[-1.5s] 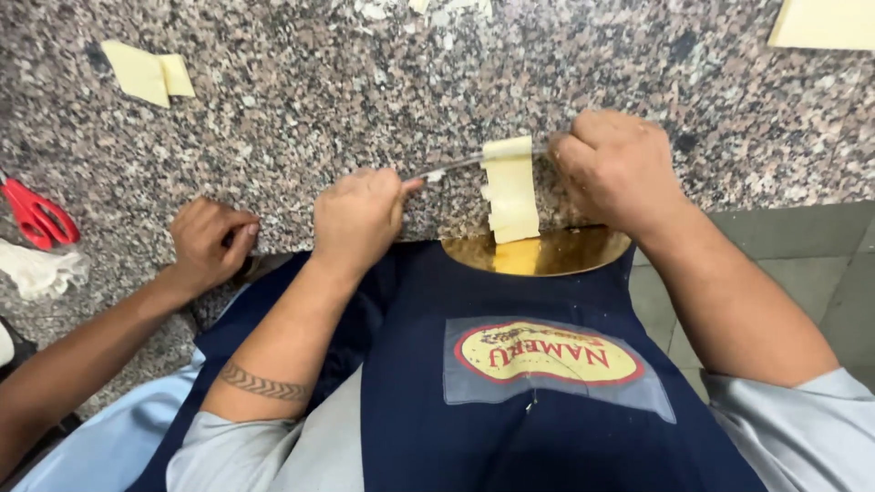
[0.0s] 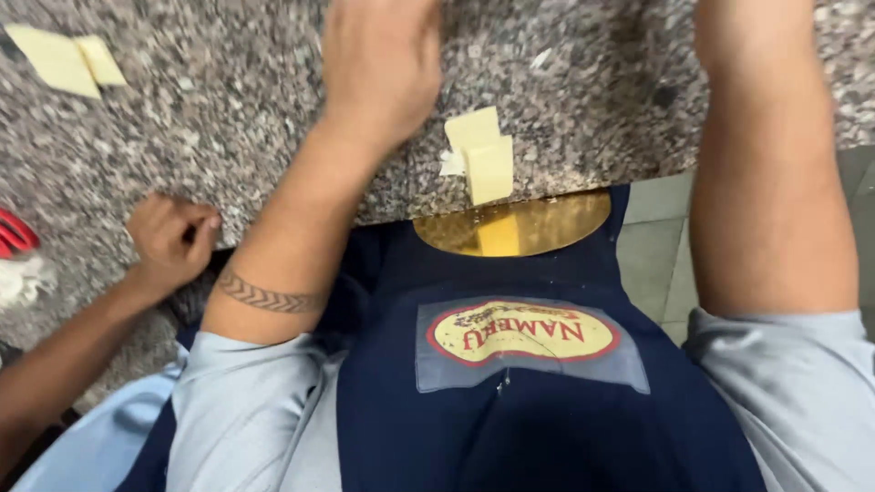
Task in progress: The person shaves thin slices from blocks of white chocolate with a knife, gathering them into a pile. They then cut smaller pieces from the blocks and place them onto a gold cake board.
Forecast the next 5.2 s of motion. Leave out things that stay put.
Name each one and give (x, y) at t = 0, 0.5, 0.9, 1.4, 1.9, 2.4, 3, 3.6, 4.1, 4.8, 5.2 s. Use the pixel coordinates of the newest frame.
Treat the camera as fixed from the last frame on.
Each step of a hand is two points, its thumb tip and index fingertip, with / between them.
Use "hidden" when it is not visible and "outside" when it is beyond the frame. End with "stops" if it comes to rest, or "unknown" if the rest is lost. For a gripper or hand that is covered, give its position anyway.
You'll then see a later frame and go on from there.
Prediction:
long steel knife: hidden outside outside outside outside outside outside (444, 203) (441, 13) outside outside
rectangular white chocolate piece: (489, 171) (486, 159) (560, 131) (641, 93) stops
small square white chocolate piece: (472, 130) (472, 130) (472, 130) (472, 130) (480, 135) (491, 72) outside outside outside outside outside
left hand: (427, 15)/outside (373, 11)/outside (354, 28)/outside (366, 35)/outside (343, 53)/outside (331, 62)/(316, 0) (369, 91)/(343, 24) (368, 199)/(370, 190) (369, 78)/(381, 49) (429, 65)/(443, 25) (432, 77)/(433, 47)

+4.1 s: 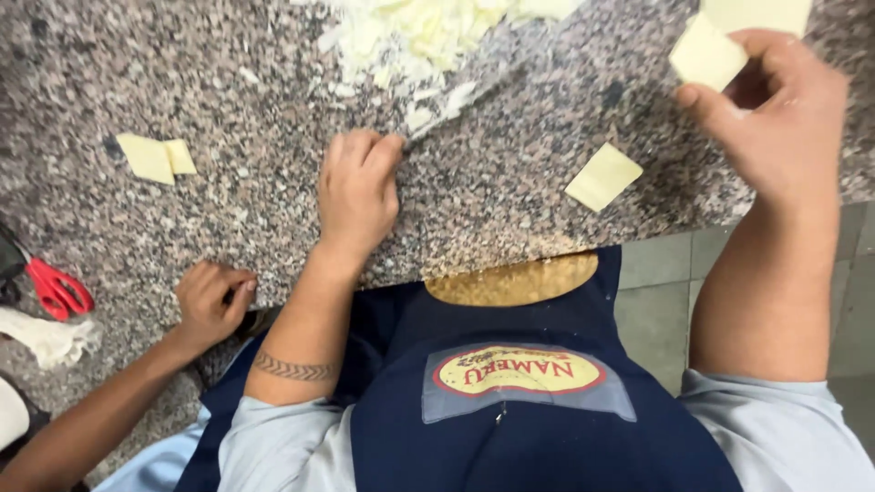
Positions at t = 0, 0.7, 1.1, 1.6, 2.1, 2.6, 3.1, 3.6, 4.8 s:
long steel knife: (444, 115) (476, 57) (477, 81) (502, 80) (516, 68) (477, 130) (486, 162) (512, 241) (509, 251)
small square white chocolate piece: (707, 55) (641, 59) (631, 77) (513, 195) (512, 235) (514, 238) (522, 239) stops
left hand: (388, 162)/(398, 141) (436, 151)/(445, 123) (438, 161)/(438, 138) (451, 160)/(457, 127) (452, 158)/(454, 129) (433, 202)/(424, 171) (443, 224)/(426, 193) (447, 247)/(451, 236) (436, 259)/(451, 242)
right hand: (684, 90)/(721, 52) (611, 92)/(675, 38) (610, 117)/(657, 57) (534, 209)/(502, 159) (532, 225)/(486, 203) (528, 250)/(514, 218) (565, 211)/(570, 173) (602, 239)/(587, 228) (611, 264)/(593, 245)

